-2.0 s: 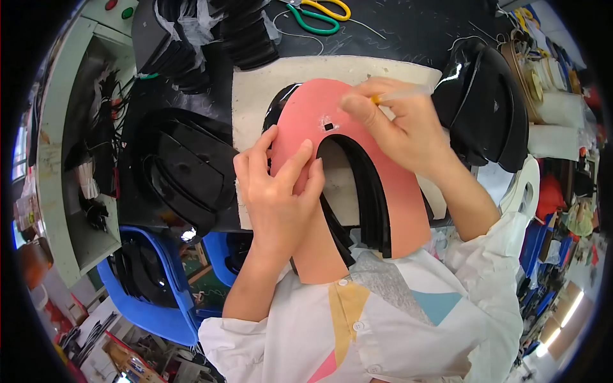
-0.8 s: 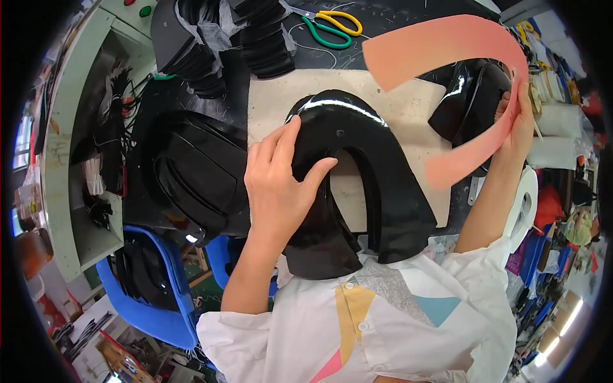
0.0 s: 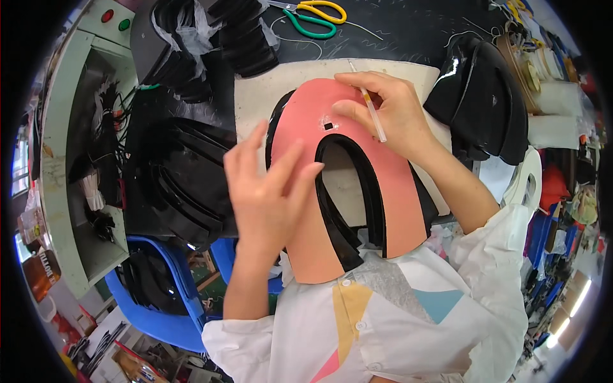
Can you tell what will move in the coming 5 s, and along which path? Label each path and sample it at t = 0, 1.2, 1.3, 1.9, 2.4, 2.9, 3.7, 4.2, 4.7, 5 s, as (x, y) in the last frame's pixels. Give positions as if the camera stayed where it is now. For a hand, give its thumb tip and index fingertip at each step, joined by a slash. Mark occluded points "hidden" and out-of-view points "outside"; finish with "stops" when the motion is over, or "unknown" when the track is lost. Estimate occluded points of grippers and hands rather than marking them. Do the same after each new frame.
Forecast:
pink U-shaped template: (326, 115) (334, 111) (396, 45) (341, 92) (327, 120) (319, 119) (487, 26) (309, 115) (312, 119) (303, 120)
marking pen with yellow band: (369, 102) hidden hidden (406, 88) (373, 110) (365, 110) (527, 92) (361, 100) (370, 103) (347, 106)
black U-shaped shoe upper: hidden (286, 104) (300, 112) (170, 177) (170, 177) (170, 177) hidden hidden hidden hidden
black U-shaped shoe upper: hidden hidden hidden hidden hidden hidden (197, 102) (180, 178) stops
left hand: (303, 168)/(295, 144) (307, 159)/(298, 135) (305, 158)/(287, 124) (131, 188)/(113, 181) (311, 172)/(310, 151) (314, 168)/(313, 148) (171, 173)/(159, 160) (307, 173)/(288, 148) (302, 169)/(297, 146) (303, 168)/(298, 146)
right hand: (338, 111)/(341, 79) (359, 100)/(363, 96) (428, 53)/(428, 52) (365, 81)/(363, 63) (348, 111)/(348, 89) (329, 120)/(335, 121) (513, 66)/(502, 57) (329, 98)/(330, 85) (333, 95)/(335, 83) (313, 118)/(320, 119)

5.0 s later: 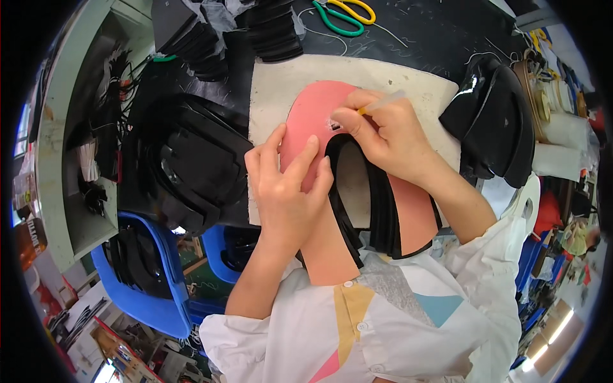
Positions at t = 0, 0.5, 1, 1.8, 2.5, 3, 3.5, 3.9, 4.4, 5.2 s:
pink U-shaped template: (323, 114) (357, 97) (409, 58) (348, 119) (361, 109) (524, 48) (347, 96) (345, 110) (338, 109) (508, 49)
marking pen with yellow band: (372, 107) hidden hidden (420, 121) (413, 107) (405, 101) (395, 93) (390, 107) (385, 107) (539, 122)
black U-shaped shoe upper: hidden (309, 107) (158, 137) (183, 154) (183, 154) (183, 154) hidden hidden hidden hidden
black U-shaped shoe upper: hidden hidden hidden hidden hidden (346, 114) (183, 154) stops
left hand: (315, 163)/(314, 140) (312, 158)/(303, 126) (106, 179)/(99, 171) (329, 165)/(331, 145) (336, 171)/(318, 134) (320, 157)/(306, 129) (193, 138)/(184, 125) (321, 157)/(321, 134) (324, 155)/(324, 135) (312, 140)/(304, 115)
right hand: (336, 114)/(341, 116) (383, 92)/(386, 85) (445, 62)/(437, 54) (377, 120)/(373, 118) (385, 104)/(387, 104) (539, 96)/(531, 80) (367, 90)/(373, 72) (363, 103)/(369, 81) (352, 112)/(357, 114) (524, 77)/(517, 70)

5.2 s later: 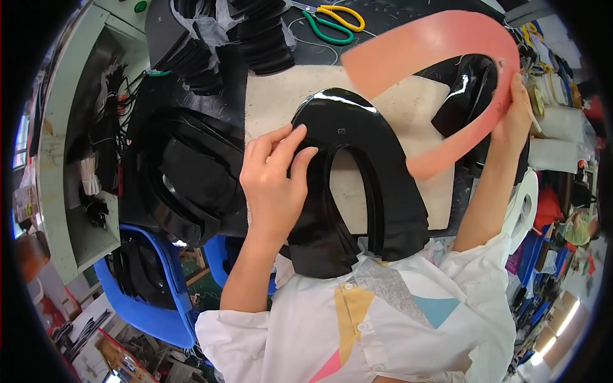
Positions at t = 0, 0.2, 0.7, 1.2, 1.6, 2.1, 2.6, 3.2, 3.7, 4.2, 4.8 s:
pink U-shaped template: (498, 48) (496, 49) (492, 38) (377, 77) (340, 126) (340, 128) (342, 127) (494, 50) (408, 51) (336, 121) (328, 119)
marking pen with yellow band: (533, 119) (530, 119) (524, 113) (456, 113) (385, 119) (397, 123) (389, 107) (532, 121) (467, 110) (373, 110) (370, 111)
black U-shaped shoe upper: (341, 124) (341, 129) (335, 137) (189, 158) (189, 158) (189, 158) (189, 158) (189, 158) hidden hidden hidden
black U-shaped shoe upper: hidden hidden hidden hidden hidden hidden hidden (341, 129) (159, 135) (185, 163) (185, 163)
left hand: (307, 149)/(299, 126) (317, 152)/(295, 125) (307, 147)/(311, 133) (117, 192)/(111, 187) (317, 174)/(314, 151) (319, 173)/(319, 155) (324, 176)/(317, 152) (332, 165)/(304, 127) (119, 180)/(117, 170) (323, 169)/(316, 145) (321, 163)/(321, 144)
right hand: (516, 75)/(509, 68) (515, 78)/(508, 69) (509, 71)/(502, 69) (408, 70)/(401, 64) (359, 112)/(362, 101) (357, 129)/(357, 130) (359, 108)/(365, 98) (516, 73)/(511, 69) (432, 58)/(424, 51) (348, 110)/(351, 91) (338, 119)/(344, 120)

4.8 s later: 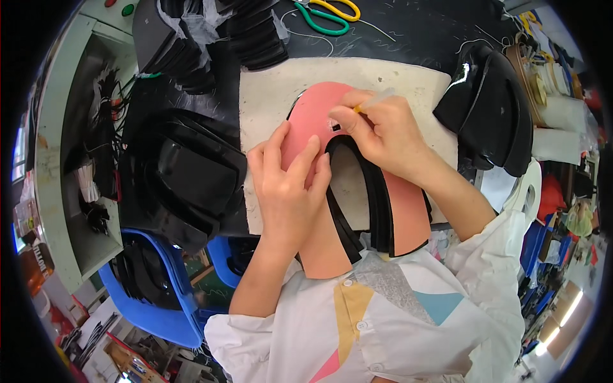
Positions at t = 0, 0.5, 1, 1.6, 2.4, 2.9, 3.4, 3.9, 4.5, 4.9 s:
pink U-shaped template: (323, 115) (378, 72) (358, 88) (341, 122) (346, 118) (507, 39) (338, 109) (335, 119) (330, 118) (351, 106)
marking pen with yellow band: (366, 104) (397, 100) (425, 97) (390, 113) (394, 108) (537, 114) (387, 105) (395, 129) (374, 118) (470, 118)
black U-shaped shoe upper: hidden (316, 111) (180, 172) (180, 172) (180, 172) (180, 172) hidden hidden hidden hidden
black U-shaped shoe upper: hidden hidden hidden hidden hidden (337, 120) (181, 170) stops
left hand: (318, 161)/(316, 141) (319, 156)/(303, 128) (131, 181)/(114, 175) (322, 171)/(322, 151) (334, 174)/(312, 143) (315, 164)/(305, 144) (186, 165)/(175, 154) (313, 163)/(311, 144) (314, 164)/(314, 144) (319, 167)/(307, 138)
right hand: (332, 114)/(340, 115) (411, 70)/(412, 68) (390, 77)/(386, 65) (370, 103)/(375, 90) (376, 100)/(379, 95) (527, 69)/(518, 62) (356, 102)/(361, 81) (360, 109)/(363, 90) (341, 120)/(348, 120) (372, 101)/(375, 99)

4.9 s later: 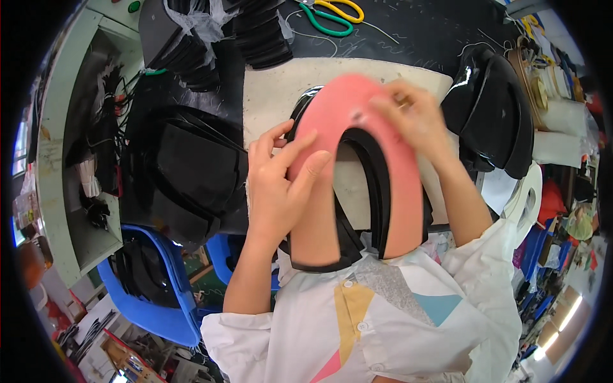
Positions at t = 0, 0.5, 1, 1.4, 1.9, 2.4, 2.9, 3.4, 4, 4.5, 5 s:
pink U-shaped template: (354, 105) (519, 56) (394, 101) (371, 101) (342, 127) (335, 125) (365, 102) (515, 48) (343, 126) stops
marking pen with yellow band: (472, 118) (537, 129) (491, 119) (429, 113) (381, 120) (379, 125) (478, 117) (538, 119) (386, 120) (394, 124) (389, 115)
black U-shaped shoe upper: hidden (353, 126) (189, 162) (189, 162) (189, 162) (189, 162) (189, 162) hidden hidden hidden hidden
black U-shaped shoe upper: hidden hidden hidden hidden hidden hidden (305, 114) (240, 103) (191, 166) stops
left hand: (321, 165)/(310, 136) (296, 170)/(299, 154) (273, 172)/(270, 145) (266, 160)/(268, 139) (319, 172)/(321, 152) (320, 173)/(324, 153) (329, 177)/(310, 138) (185, 172)/(166, 156) (324, 175)/(320, 152) (320, 172)/(320, 151) (320, 170)/(322, 149)
right hand: (375, 100)/(379, 99) (529, 87)/(523, 80) (419, 109)/(407, 109) (396, 100)/(391, 80) (359, 121)/(361, 97) (346, 132)/(355, 132) (390, 95)/(392, 92) (527, 81)/(521, 77) (359, 117)/(363, 99) (353, 132)/(356, 136) (349, 119)/(359, 131)

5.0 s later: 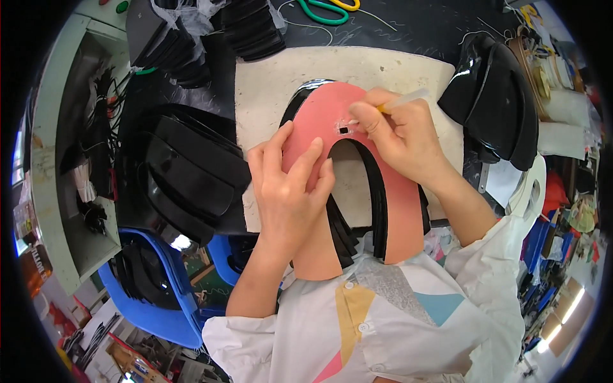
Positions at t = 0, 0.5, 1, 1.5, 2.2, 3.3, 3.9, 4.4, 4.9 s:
pink U-shaped template: (338, 117) (339, 116) (513, 37) (343, 95) (338, 113) (506, 32) (355, 92) (339, 115) (329, 114)
marking pen with yellow band: (391, 104) (393, 99) (395, 99) (397, 99) (410, 104) (540, 113) (417, 100) (383, 107) (375, 111)
black U-shaped shoe upper: hidden hidden (345, 112) (185, 161) (185, 161) (185, 161) hidden hidden hidden
black U-shaped shoe upper: hidden hidden hidden hidden hidden (341, 115) (181, 163) stops
left hand: (318, 165)/(319, 142) (331, 172)/(315, 142) (321, 156)/(311, 136) (156, 152)/(142, 142) (314, 159)/(316, 137) (312, 150)/(305, 125) (128, 190)/(114, 182) (316, 162)/(314, 141) (315, 162)/(314, 140)
right hand: (348, 109)/(358, 122) (367, 96)/(374, 84) (533, 71)/(528, 57) (358, 89)/(362, 67) (365, 99)/(364, 93) (527, 62)/(520, 57) (378, 82)/(380, 66) (363, 97)/(367, 79) (341, 118)/(346, 121)

